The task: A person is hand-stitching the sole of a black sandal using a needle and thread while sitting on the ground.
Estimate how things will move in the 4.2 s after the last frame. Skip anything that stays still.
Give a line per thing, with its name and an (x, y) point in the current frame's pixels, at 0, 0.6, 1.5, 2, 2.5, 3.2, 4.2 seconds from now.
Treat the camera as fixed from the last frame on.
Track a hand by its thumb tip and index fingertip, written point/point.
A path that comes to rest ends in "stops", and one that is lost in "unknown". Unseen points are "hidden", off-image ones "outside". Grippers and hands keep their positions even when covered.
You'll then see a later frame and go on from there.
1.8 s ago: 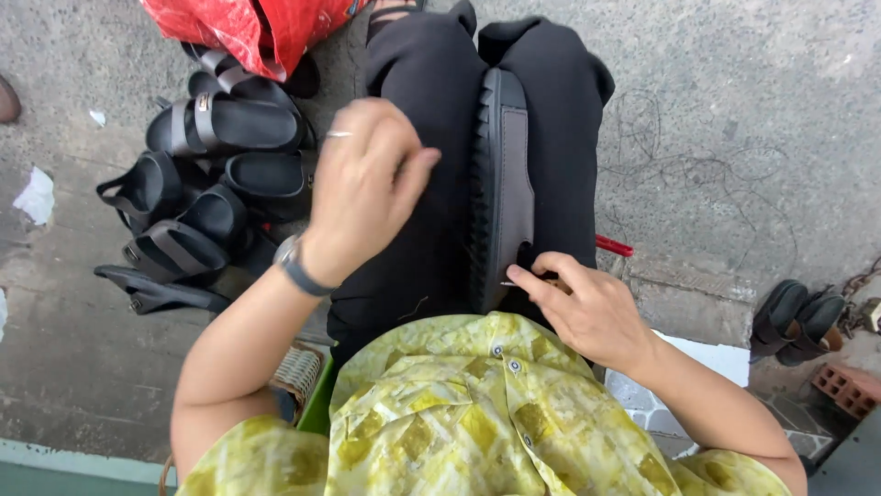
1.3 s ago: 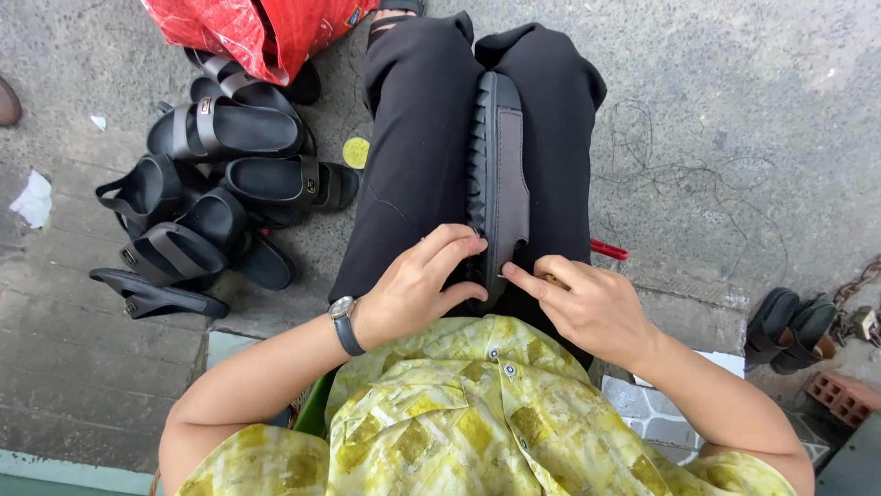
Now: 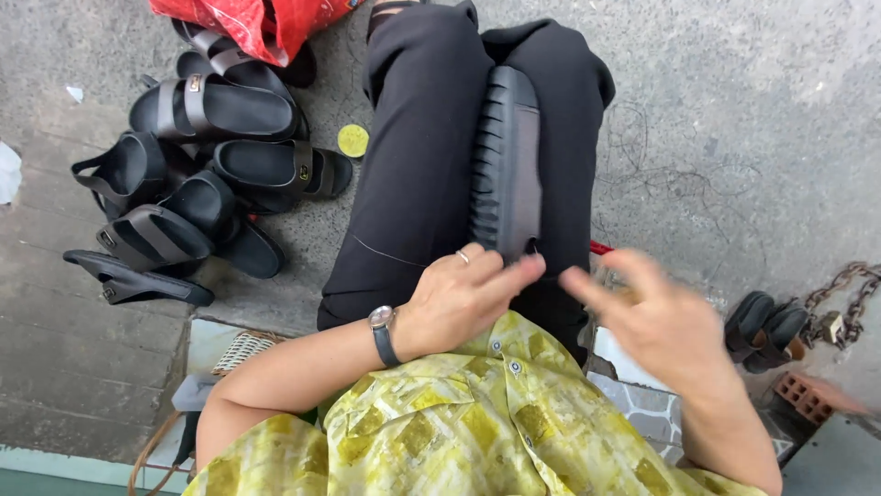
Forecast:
black sandal with grey-brown strap: (505, 176) (509, 184) (510, 190) (506, 184) (502, 204) (502, 203) (513, 206)
wooden-handled stitching needle (awl): (606, 289) (810, 267) (559, 276) (548, 278) (531, 291) (601, 311) (557, 329)
thin dark sewing thread: (392, 256) (549, 268) (465, 232) (411, 218) (382, 248) (388, 268) (385, 266)
left hand: (516, 291)/(528, 266) (498, 301)/(489, 296) (451, 170)/(460, 138) (501, 286)/(496, 236) (481, 305)/(455, 296) (508, 310)/(508, 286) (487, 295)/(502, 309)
right hand: (607, 294)/(565, 275) (771, 240)/(791, 217) (555, 283)/(520, 260) (540, 285)/(516, 264) (514, 300)/(516, 277) (599, 324)/(553, 299) (539, 329)/(526, 308)

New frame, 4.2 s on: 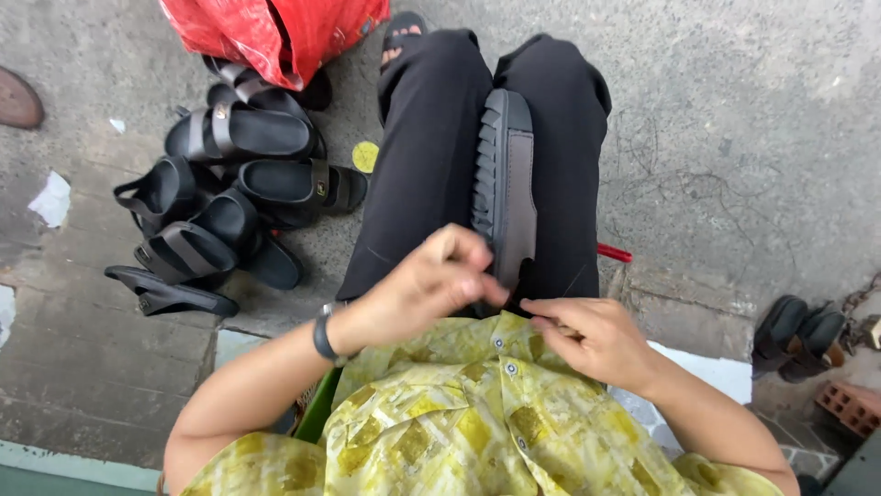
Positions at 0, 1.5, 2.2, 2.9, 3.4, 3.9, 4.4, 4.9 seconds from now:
wooden-handled stitching needle (awl): (557, 322) (537, 294) (553, 297) (569, 324) (556, 287) (553, 286) (539, 288) (600, 301)
thin dark sewing thread: (385, 259) (382, 266) (401, 264) (582, 281) (450, 236) (415, 221) (387, 247) (404, 252)
left hand: (481, 284)/(498, 299) (488, 309)/(493, 304) (506, 313)/(497, 321) (486, 284)/(499, 306) (422, 171)/(432, 140) (498, 293)/(493, 251) (490, 310)/(468, 307) (515, 290)/(527, 274)
right hand: (540, 323)/(526, 303) (525, 294)/(519, 271) (551, 311)/(532, 295) (541, 319)/(531, 308) (551, 291)/(516, 268) (556, 295)/(518, 271) (526, 293)/(519, 270) (593, 305)/(548, 282)

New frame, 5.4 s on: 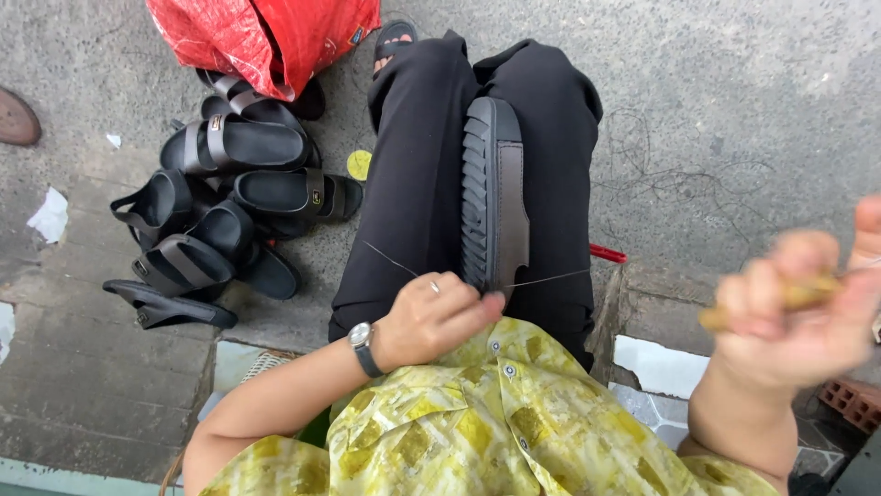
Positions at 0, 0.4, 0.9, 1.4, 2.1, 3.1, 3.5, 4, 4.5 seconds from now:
wooden-handled stitching needle (awl): (778, 300) (560, 313) (552, 276) (530, 274) (585, 286) (561, 305) (547, 274) (545, 271) (531, 269)
thin dark sewing thread: (544, 280) (503, 246) (451, 235) (410, 226) (376, 257) (402, 309) (434, 200) (397, 191) (377, 195)
left hand: (496, 308)/(491, 298) (475, 240)/(490, 272) (456, 242)/(464, 206) (497, 282)/(486, 240) (495, 281)/(494, 254) (463, 239)/(484, 257) (414, 121)/(413, 143) (489, 282)/(481, 236) (501, 284)/(480, 231)
right hand: (801, 263)/(805, 221) (538, 303)/(521, 295) (549, 282)/(509, 261) (526, 277)/(505, 260) (587, 286)/(558, 265) (540, 302)/(529, 291) (535, 286)/(514, 256) (547, 279)/(512, 256) (527, 280)/(523, 257)

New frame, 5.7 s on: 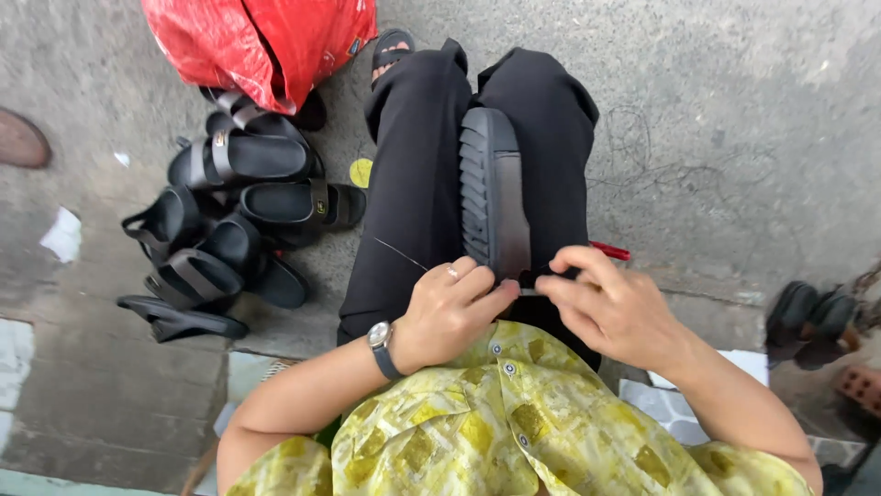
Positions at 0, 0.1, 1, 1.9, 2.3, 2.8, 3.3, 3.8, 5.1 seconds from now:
wooden-handled stitching needle (awl): (562, 292) (556, 280) (560, 275) (557, 263) (529, 261) (527, 259) (578, 287) (689, 240) (536, 248)
thin dark sewing thread: (402, 255) (405, 256) (473, 231) (397, 211) (378, 236) (357, 264) (393, 252) (556, 223) (389, 210)
left hand: (507, 290)/(512, 288) (511, 292)/(507, 299) (461, 160)/(475, 209) (504, 295)/(485, 203) (502, 299)/(480, 202) (472, 260)/(475, 246) (496, 266)/(517, 262) (501, 284)/(486, 264) (495, 259)/(484, 197)
right hand: (564, 294)/(535, 284) (555, 290)/(535, 275) (538, 276)/(521, 270) (560, 273)/(517, 251) (531, 268)/(506, 253) (525, 274)/(518, 251) (583, 290)/(545, 277) (555, 292)/(549, 230) (537, 260)/(509, 240)

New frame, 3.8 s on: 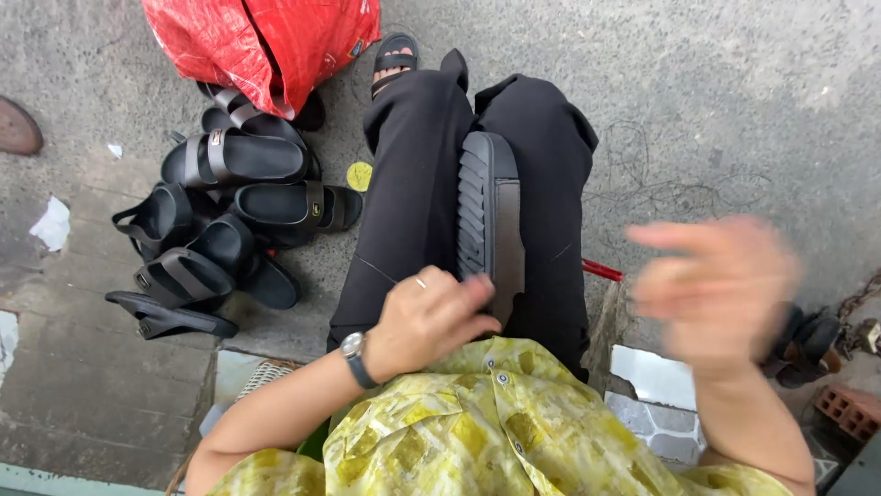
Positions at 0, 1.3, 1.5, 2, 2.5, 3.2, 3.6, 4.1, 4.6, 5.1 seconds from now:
wooden-handled stitching needle (awl): (681, 287) (530, 277) (521, 278) (557, 286) (557, 309) (550, 286) (548, 268) (525, 271) (518, 269) (554, 294)
thin dark sewing thread: (551, 258) (384, 235) (380, 248) (370, 277) (388, 277) (442, 255) (419, 258) (392, 261) (368, 264) (391, 259)
left hand: (494, 316)/(480, 295) (489, 288)/(480, 227) (484, 289)/(459, 254) (483, 277)/(479, 262) (499, 299)/(487, 311) (448, 160)/(469, 209) (432, 225)/(444, 181) (493, 291)/(482, 217) (471, 281)/(471, 266) (502, 284)/(503, 291)
right hand: (547, 327)/(544, 265) (530, 288)/(503, 268) (519, 282)/(503, 264) (562, 285)/(518, 262) (565, 294)/(553, 293) (530, 292)/(514, 288) (549, 275)/(510, 259) (526, 280)/(502, 258) (515, 281)/(504, 253) (552, 300)/(531, 287)

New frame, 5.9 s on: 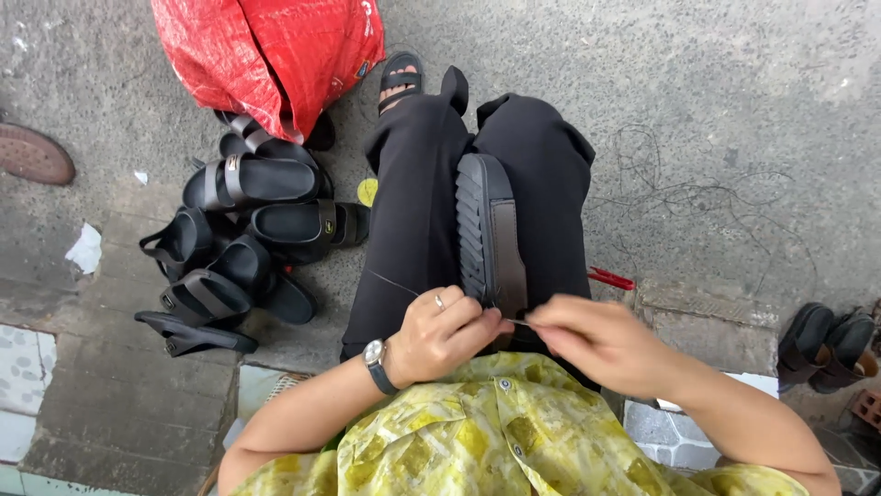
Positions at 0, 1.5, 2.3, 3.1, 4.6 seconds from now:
black sandal with grey-brown strap: (490, 245) (488, 249) (488, 252) (472, 251) (458, 236)
wooden-handled stitching needle (awl): (551, 328) (545, 285) (566, 290) (531, 306) (543, 299)
thin dark sewing thread: (394, 282) (388, 229) (383, 276) (375, 280) hidden
left hand: (507, 318)/(494, 319) (490, 295)/(476, 225) (487, 289)/(485, 262) (466, 303)/(458, 310) (417, 179)/(454, 218)
right hand: (564, 325)/(545, 306) (541, 289)/(509, 268) (575, 286)/(538, 273) (537, 311)/(519, 299) (517, 296)/(503, 286)

